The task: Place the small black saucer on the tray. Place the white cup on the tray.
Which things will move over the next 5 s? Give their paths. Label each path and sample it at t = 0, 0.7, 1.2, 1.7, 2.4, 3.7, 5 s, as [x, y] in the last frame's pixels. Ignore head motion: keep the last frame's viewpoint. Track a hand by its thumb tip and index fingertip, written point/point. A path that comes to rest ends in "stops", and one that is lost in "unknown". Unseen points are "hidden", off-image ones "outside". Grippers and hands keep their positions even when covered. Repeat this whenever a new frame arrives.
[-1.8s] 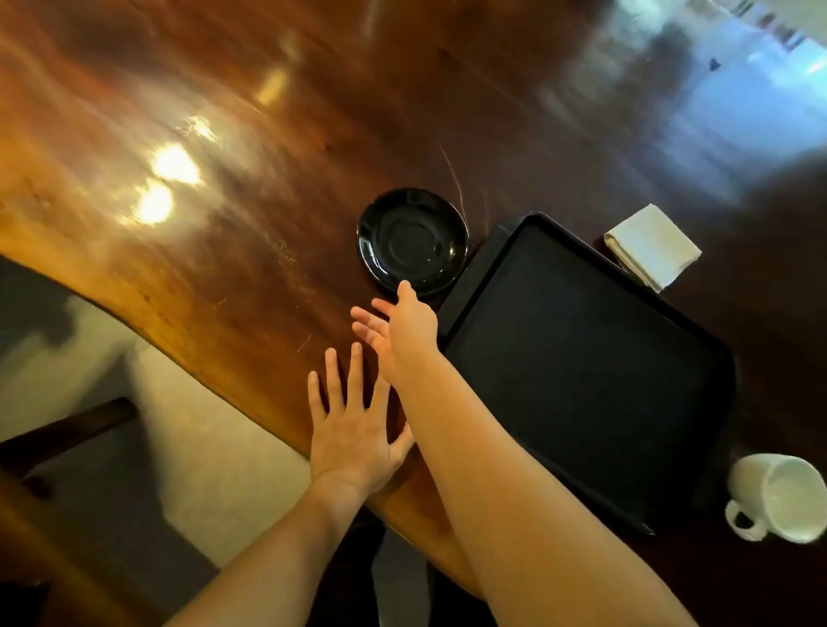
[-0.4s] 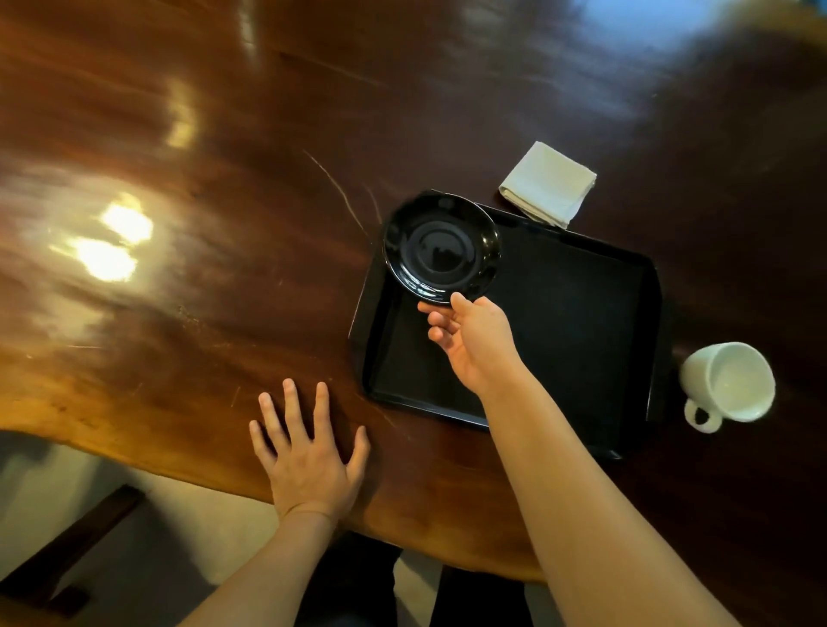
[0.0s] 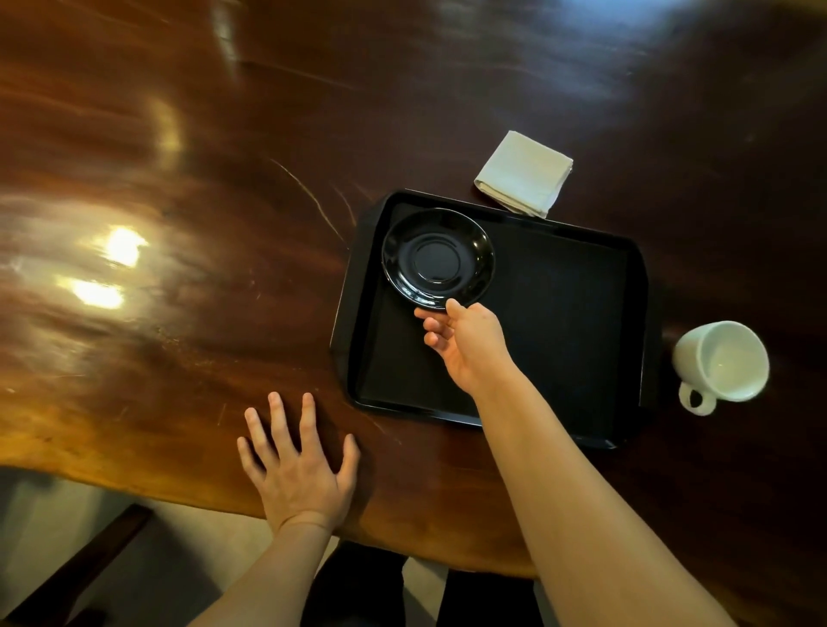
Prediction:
white cup: [722, 363] [722, 363] [722, 363] [722, 363] [740, 367] [727, 358] [585, 289]
left hand: [347, 438]/[304, 401] [347, 437]/[303, 400] [349, 431]/[305, 394] [399, 474]/[350, 433] [500, 475]/[449, 435] [491, 474]/[440, 444] [501, 468]/[444, 441]
right hand: [449, 308]/[440, 303] [459, 326]/[456, 320] [579, 409]/[571, 399] [699, 484]/[683, 469] [755, 407]/[717, 403] [701, 376]/[676, 380] [572, 321]/[559, 327]

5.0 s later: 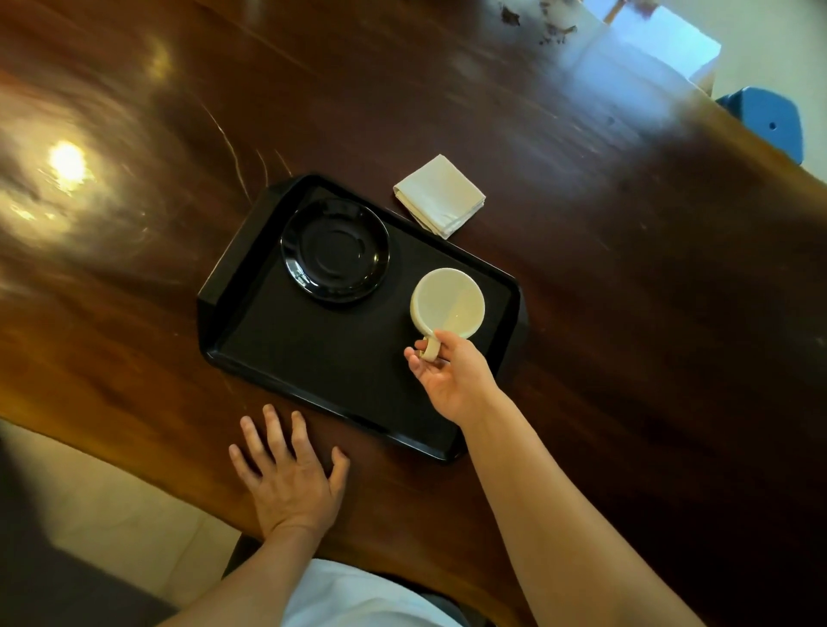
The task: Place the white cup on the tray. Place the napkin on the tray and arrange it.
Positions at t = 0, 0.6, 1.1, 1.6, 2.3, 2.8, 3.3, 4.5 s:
white cup: [447, 306] [439, 306] [439, 306] [439, 306] [439, 306] [439, 306] [439, 306] [500, 296]
folded white napkin: [439, 195] [439, 195] [439, 195] [439, 199] [450, 211] [354, 375] [353, 366] [353, 366]
right hand: [430, 332]/[424, 338] [487, 333]/[483, 332] [465, 205]/[476, 195] [439, 223]/[470, 192] [469, 232]/[470, 207] [376, 373]/[372, 357] [405, 389]/[429, 363] [481, 330]/[475, 335]

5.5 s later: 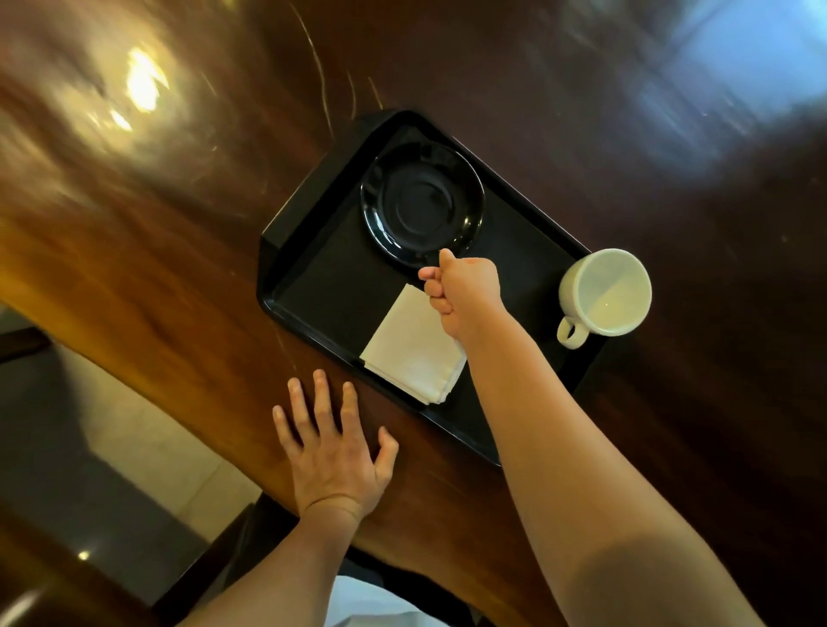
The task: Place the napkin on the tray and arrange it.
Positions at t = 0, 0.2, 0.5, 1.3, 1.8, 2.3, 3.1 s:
small black saucer: [423, 204] [421, 184] [422, 178] [423, 186] stops
folded white napkin: [416, 345] [416, 345] [416, 345] [413, 339] [464, 328] [468, 324] [519, 309]
left hand: [383, 431]/[342, 387] [382, 431]/[343, 386] [382, 431]/[343, 386] [380, 430]/[340, 385] [378, 433]/[340, 386] [378, 431]/[340, 386] [397, 426]/[359, 377]
right hand: [447, 263]/[428, 272] [446, 244]/[427, 257] [443, 235]/[430, 253] [458, 324]/[459, 319] [497, 349]/[522, 340] [430, 348]/[457, 305] [466, 327]/[504, 281]

